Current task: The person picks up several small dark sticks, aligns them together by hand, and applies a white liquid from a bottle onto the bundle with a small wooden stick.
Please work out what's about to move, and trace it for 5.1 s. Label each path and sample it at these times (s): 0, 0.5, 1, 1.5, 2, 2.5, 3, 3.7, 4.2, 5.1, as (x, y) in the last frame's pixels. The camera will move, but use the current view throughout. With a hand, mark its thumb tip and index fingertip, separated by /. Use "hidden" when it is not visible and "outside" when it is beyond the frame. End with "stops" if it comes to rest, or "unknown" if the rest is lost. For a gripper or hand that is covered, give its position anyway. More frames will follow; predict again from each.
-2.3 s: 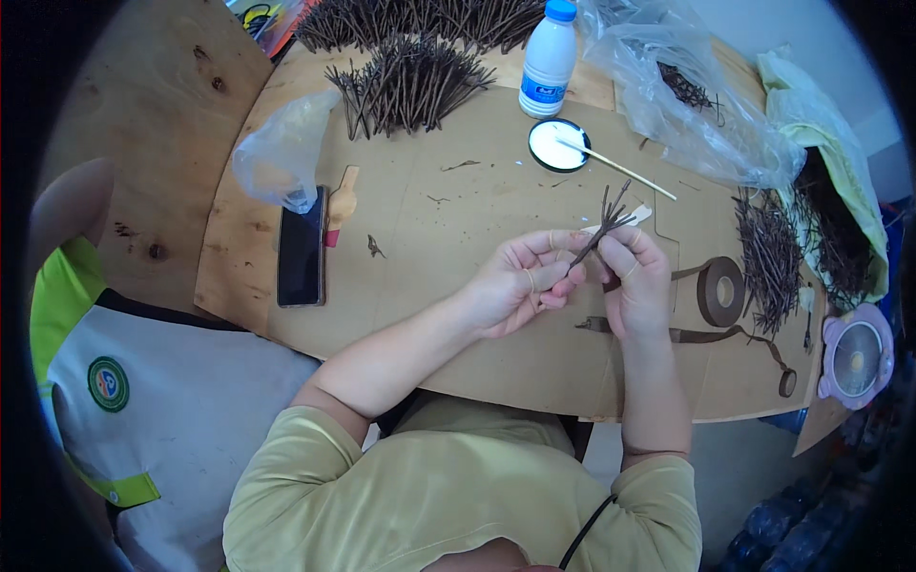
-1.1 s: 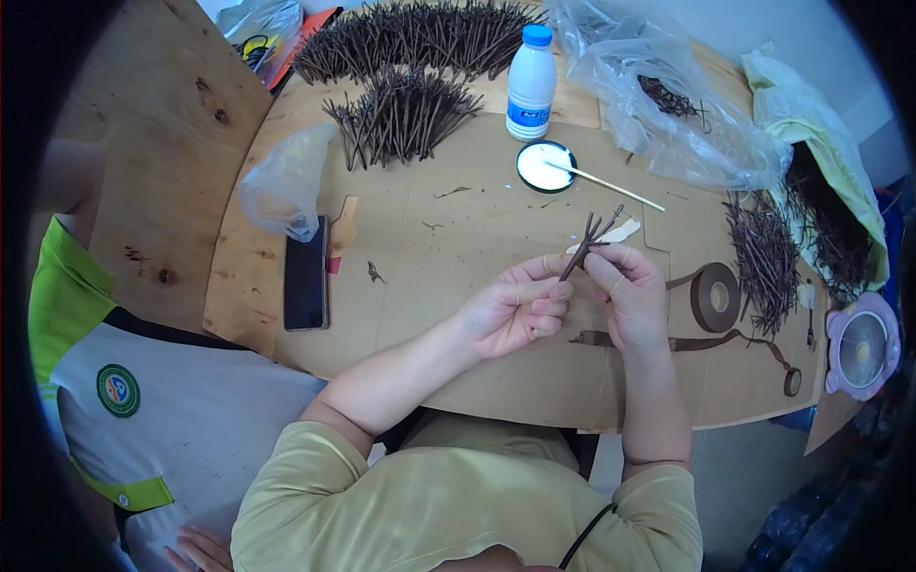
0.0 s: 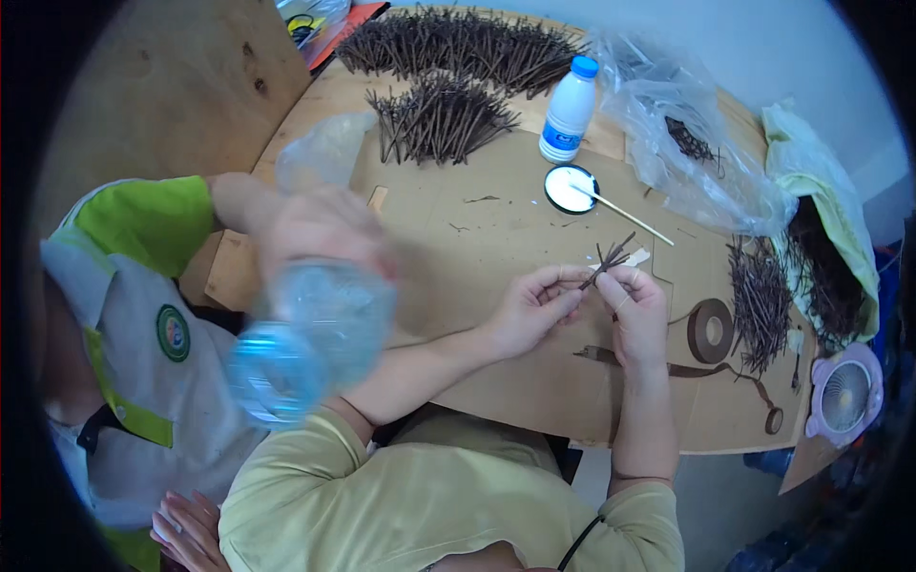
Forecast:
dark branched twig bundle: (603, 267) (601, 264) (587, 269) hidden hidden hidden hidden (548, 273) (563, 253) (593, 268)
left hand: (578, 296)/(590, 275) (579, 288)/(592, 271) (455, 444)/(526, 360) (472, 393)/(519, 293) (386, 380)/(148, 439) unknown
right hand: (604, 280)/(604, 275) (606, 274)/(608, 268) (603, 276)/(602, 272) (600, 272)/(599, 264) (591, 273)/(590, 266) (582, 269)/(582, 260) (559, 279)/(555, 271) (563, 261)/(560, 261) (575, 256)/(569, 254) (599, 272)/(600, 267)

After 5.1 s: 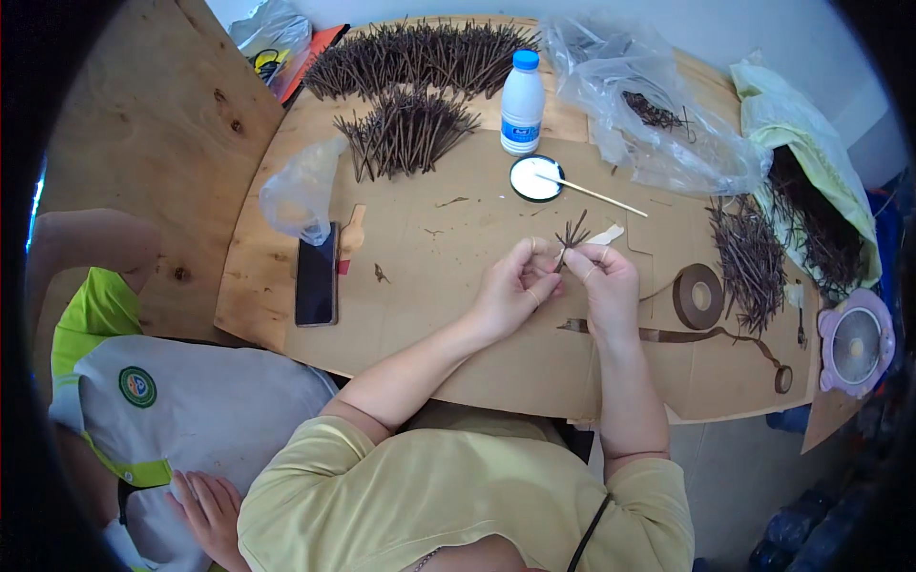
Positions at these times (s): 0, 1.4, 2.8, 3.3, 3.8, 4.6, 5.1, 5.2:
dark branched twig bundle: (565, 252) (485, 238) (568, 301) (552, 277) (544, 282) (545, 286) (552, 279) (549, 277)
large roll of brown tape: (698, 296) (689, 284) (705, 254) stops
left hand: (555, 278)/(554, 253) (494, 225)/(481, 234) (559, 275)/(587, 257) (564, 263)/(564, 232) (540, 262)/(564, 251) (540, 258)/(566, 254) (558, 264)/(562, 232) (557, 267)/(557, 238)
right hand: (571, 255)/(572, 250) (662, 262)/(679, 262) (571, 313)/(563, 312) (559, 288)/(557, 285) (552, 299)/(545, 296) (555, 297)/(544, 300) (558, 289)/(552, 293) (556, 292)/(552, 293)

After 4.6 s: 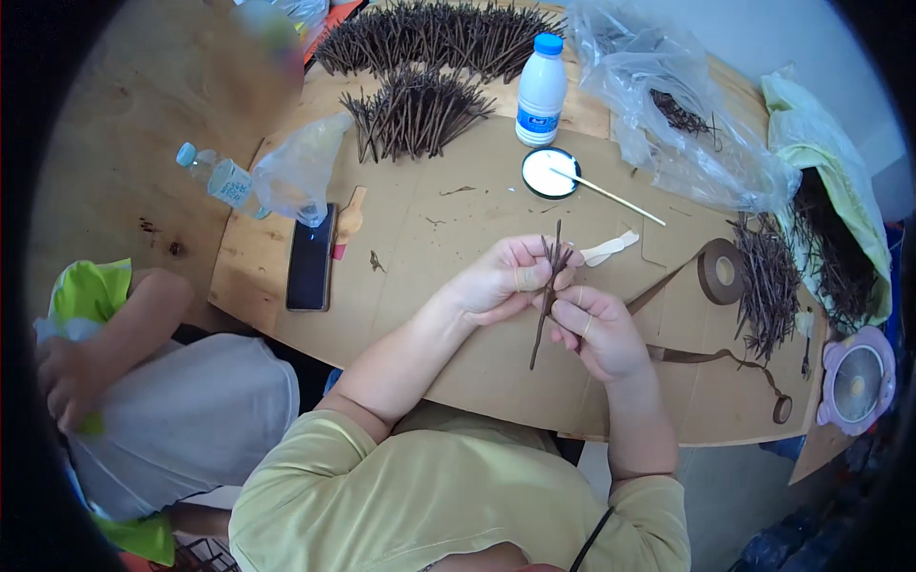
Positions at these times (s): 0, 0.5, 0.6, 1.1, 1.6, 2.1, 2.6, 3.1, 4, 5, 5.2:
dark branched twig bundle: (548, 293) (556, 286) (554, 282) (551, 290) (564, 282) (547, 283) (557, 277) (553, 279) (562, 266) (555, 258) (557, 259)
left hand: (545, 264)/(574, 261) (564, 271)/(572, 236) (563, 273)/(566, 241) (562, 275)/(573, 234) (559, 266)/(564, 239) (552, 262)/(569, 237) (563, 274)/(565, 256) (545, 259)/(573, 246) (565, 264)/(574, 253) (557, 262)/(567, 247) (553, 260)/(570, 246)

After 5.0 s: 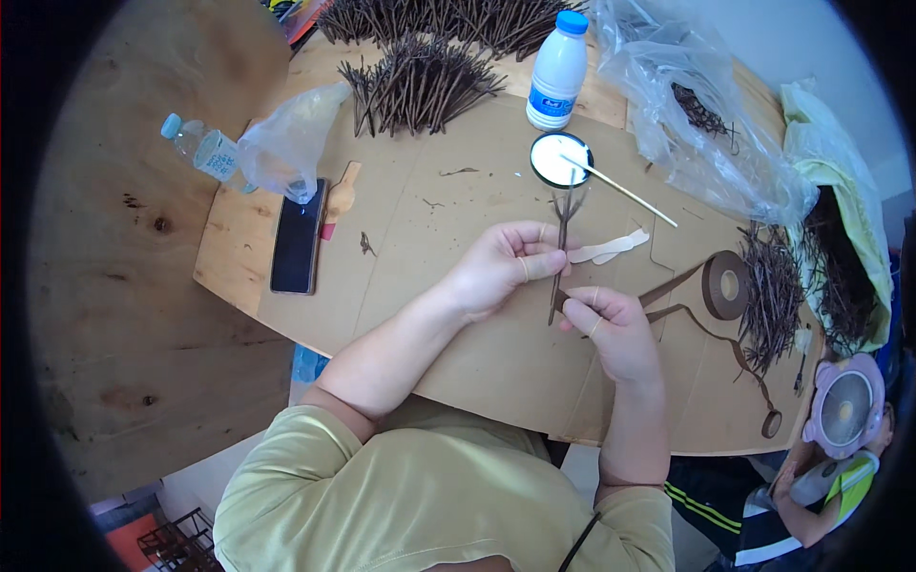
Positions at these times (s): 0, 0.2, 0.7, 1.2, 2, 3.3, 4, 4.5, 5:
dark branched twig bundle: (561, 253) (564, 255) (559, 249) (570, 243) (564, 237) (494, 290) (492, 267) (482, 273) (483, 278)
thin wooden glue stick: (620, 189) (620, 189) (620, 189) (620, 189) (620, 189) (620, 189) (604, 217) (606, 224) (611, 236)
left hand: (564, 259)/(575, 243) (561, 257)/(579, 242) (564, 259)/(576, 240) (570, 254)/(582, 239) (572, 276)/(585, 246) (533, 251)/(540, 258) (520, 226)/(533, 234) (519, 228)/(526, 242) (523, 241)/(541, 245)
right hand: (569, 306)/(561, 303) (566, 310)/(560, 309) (570, 307)/(559, 303) (571, 306)/(563, 304) (572, 307)/(568, 297) (599, 240)/(604, 231) (610, 222)/(608, 213) (616, 230)/(604, 222) (624, 237)/(608, 229)

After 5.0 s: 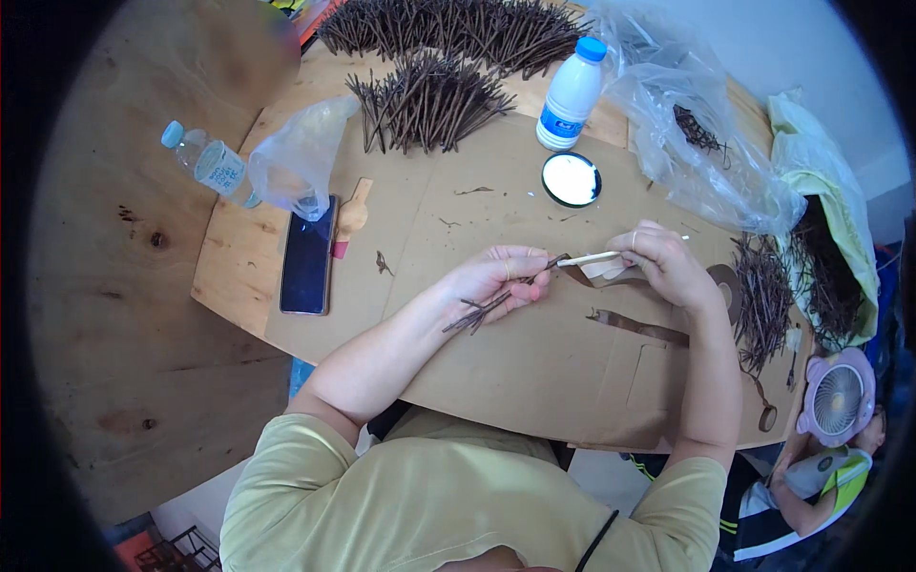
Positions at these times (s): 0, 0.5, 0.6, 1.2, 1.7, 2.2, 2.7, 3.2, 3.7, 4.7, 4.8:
dark branched twig bundle: (504, 296) (501, 286) (499, 286) (524, 299) (525, 272) (529, 290) (552, 311) (554, 316) (554, 321) (574, 343) (567, 324)
thin wooden glue stick: (620, 253) (625, 202) (625, 202) (628, 211) stops
left hand: (542, 260)/(558, 264) (537, 245)/(546, 255) (531, 246)/(541, 256) (556, 267)/(561, 258) (566, 277)/(576, 266) (550, 247)/(552, 232) (564, 276)/(566, 256) (569, 276)/(566, 259) (572, 282)/(568, 266) (555, 324)/(576, 309) (539, 305)/(557, 293)
right hand: (632, 253)/(618, 247) (628, 203)/(625, 192) (629, 195)/(629, 180) (567, 266)/(567, 266) (584, 274)/(588, 278) (568, 292)/(603, 244) (539, 345)/(582, 287) (551, 343)/(573, 290) (554, 341)/(571, 289) (595, 339)/(572, 293) (594, 322)/(573, 286)

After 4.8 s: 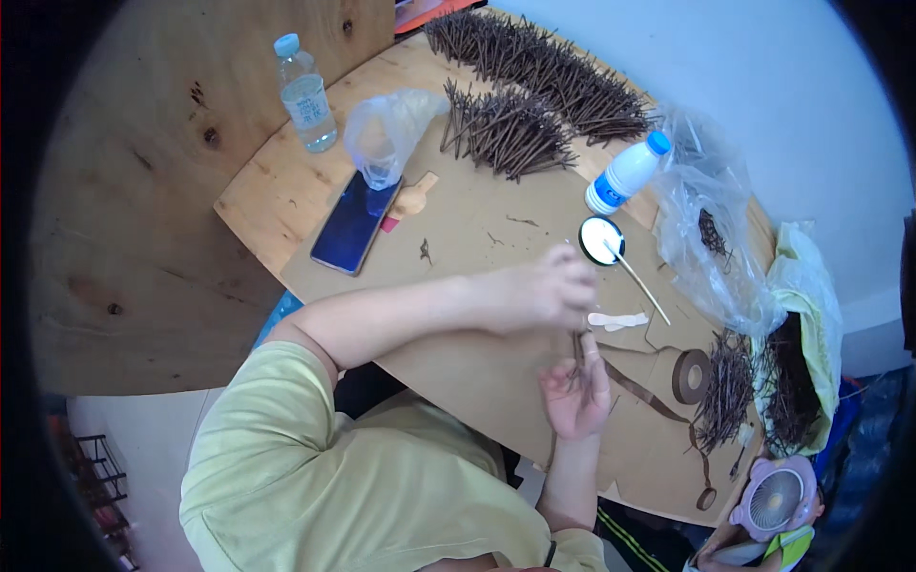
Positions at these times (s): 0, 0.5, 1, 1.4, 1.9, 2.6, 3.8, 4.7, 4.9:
dark branched twig bundle: (578, 350) (503, 127) hidden hidden hidden hidden hidden hidden hidden
dark branched twig: hidden hidden hidden hidden (679, 371) (562, 238) (583, 255) (569, 229) (584, 257)
dark branched twig: hidden hidden hidden hidden (701, 328) (678, 303) stops
left hand: (560, 328)/(577, 323) (521, 137)/(538, 124) (619, 382)/(655, 371) (554, 404)/(613, 399) (614, 375)/(628, 363) (560, 258)/(571, 258) (577, 257)/(584, 261) (563, 243)/(566, 233) (573, 271)/(579, 261)
right hand: (596, 357)/(582, 326) (573, 351)/(581, 321) (589, 413)/(604, 392) (715, 444)/(718, 449) (672, 385)/(670, 379) (640, 279)/(642, 272) (625, 290)/(626, 283) (564, 341)/(573, 322) (594, 318)/(597, 312)

